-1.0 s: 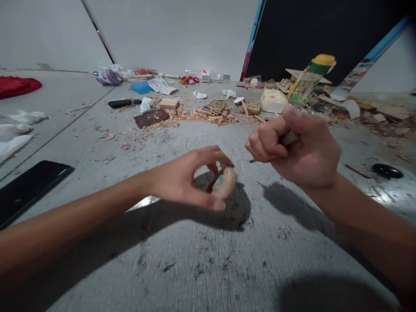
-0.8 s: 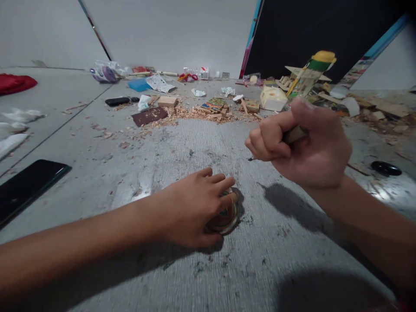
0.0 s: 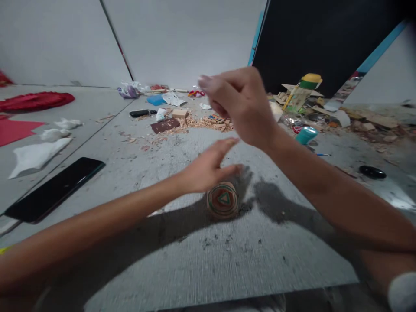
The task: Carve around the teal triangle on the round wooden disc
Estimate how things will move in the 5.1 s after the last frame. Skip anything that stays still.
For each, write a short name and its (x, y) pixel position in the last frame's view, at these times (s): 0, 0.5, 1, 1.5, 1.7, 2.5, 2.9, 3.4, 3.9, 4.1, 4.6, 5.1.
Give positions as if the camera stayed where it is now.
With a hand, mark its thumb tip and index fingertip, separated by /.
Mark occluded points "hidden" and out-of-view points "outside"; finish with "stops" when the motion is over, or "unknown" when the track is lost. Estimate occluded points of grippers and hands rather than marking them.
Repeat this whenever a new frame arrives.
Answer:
round wooden disc with teal triangle: (223, 200) (225, 198) (219, 199) (221, 202) (221, 202) (219, 173) (221, 181) (225, 168) (251, 144) (265, 146) (271, 152) (269, 156)
wooden-handled carving tool: (258, 151) (253, 159) (240, 194) (239, 194) (239, 193) (252, 167) (253, 173) (252, 171) (279, 148) (298, 149) (300, 158) (295, 160)
left hand: (245, 168)/(246, 143) (226, 227)/(227, 189) (223, 224)/(225, 187) (226, 229)/(222, 196) (226, 230)/(221, 197) (210, 182)/(221, 161) (209, 176)/(220, 172) (220, 182)/(219, 159) unknown
right hand: (186, 70)/(223, 113) (230, 169)/(251, 178) (234, 191)/(222, 196) (236, 195)/(232, 200) (236, 196)/(234, 197) (235, 166)/(243, 172) (238, 172)/(239, 175) (233, 173)/(227, 160) (258, 146)/(255, 133) (269, 149)/(265, 134) (275, 154)/(273, 141) (271, 159)/(268, 147)

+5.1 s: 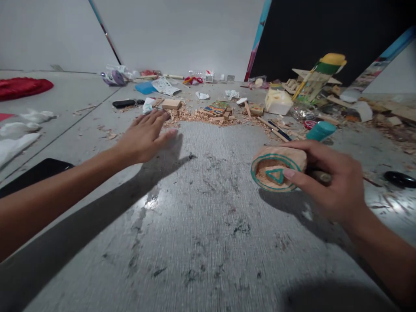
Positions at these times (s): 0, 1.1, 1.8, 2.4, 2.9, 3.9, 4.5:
round wooden disc with teal triangle: (278, 168) (232, 203) (219, 216) (220, 219) stops
wooden-handled carving tool: (316, 175) (263, 198) (281, 205) (240, 171) hidden hidden hidden
left hand: (179, 133)/(174, 116) (206, 177)/(218, 146) (209, 243)/(227, 199) (215, 188)/(254, 142) (231, 214)/(264, 162) (249, 182)/(264, 168) (245, 177)/(263, 168)
right hand: (280, 170)/(276, 152) (244, 204)/(234, 189) (252, 204)/(263, 214) (231, 147)/(260, 186) (206, 163)/(232, 187) (216, 179)/(237, 195) (212, 174)/(241, 188)

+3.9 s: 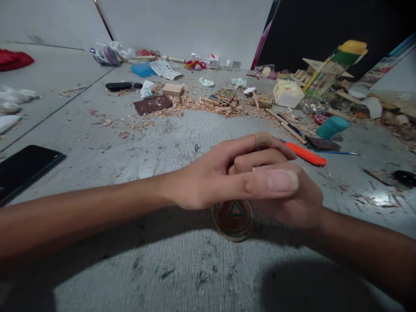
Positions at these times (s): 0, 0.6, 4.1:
left hand: (295, 183)/(302, 164) (286, 176)/(302, 165) (301, 176)/(282, 190)
right hand: (246, 177)/(266, 195) (239, 171)/(272, 188) (222, 160)/(211, 162)

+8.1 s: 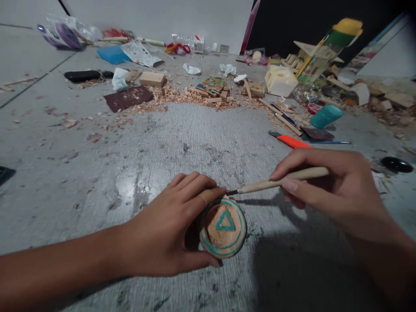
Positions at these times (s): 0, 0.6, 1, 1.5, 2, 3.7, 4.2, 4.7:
wooden-handled carving tool: (280, 182) (273, 197) (280, 207) (285, 204) (284, 204) (296, 186) (286, 203) (293, 202)
left hand: (226, 272)/(232, 195) (229, 275)/(229, 195) (228, 275)/(229, 195) (221, 273)/(227, 188) (221, 275)/(227, 191) (213, 278)/(212, 172) (215, 272)/(214, 174) (215, 273)/(217, 177)
right hand: (277, 178)/(277, 185) (266, 193)/(265, 205) (273, 214)/(270, 216) (278, 211)/(277, 215) (277, 213)/(273, 216) (303, 207)/(296, 202) (284, 213)/(270, 211) (296, 227)/(274, 209)

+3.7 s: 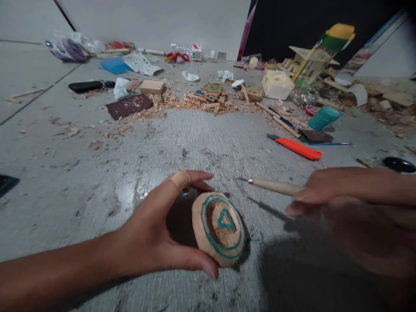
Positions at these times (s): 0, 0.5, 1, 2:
round wooden disc with teal triangle: (218, 229) (218, 228) (220, 232) (228, 222)
wooden-handled carving tool: (289, 190) (279, 208) (286, 207) (295, 201)
left hand: (210, 285)/(209, 177) (212, 279)/(211, 178) (212, 280)/(213, 182) (223, 244)/(231, 192)
right hand: (297, 212)/(290, 207) (278, 218)/(263, 216) (288, 232)/(267, 214) (295, 203)/(283, 211)

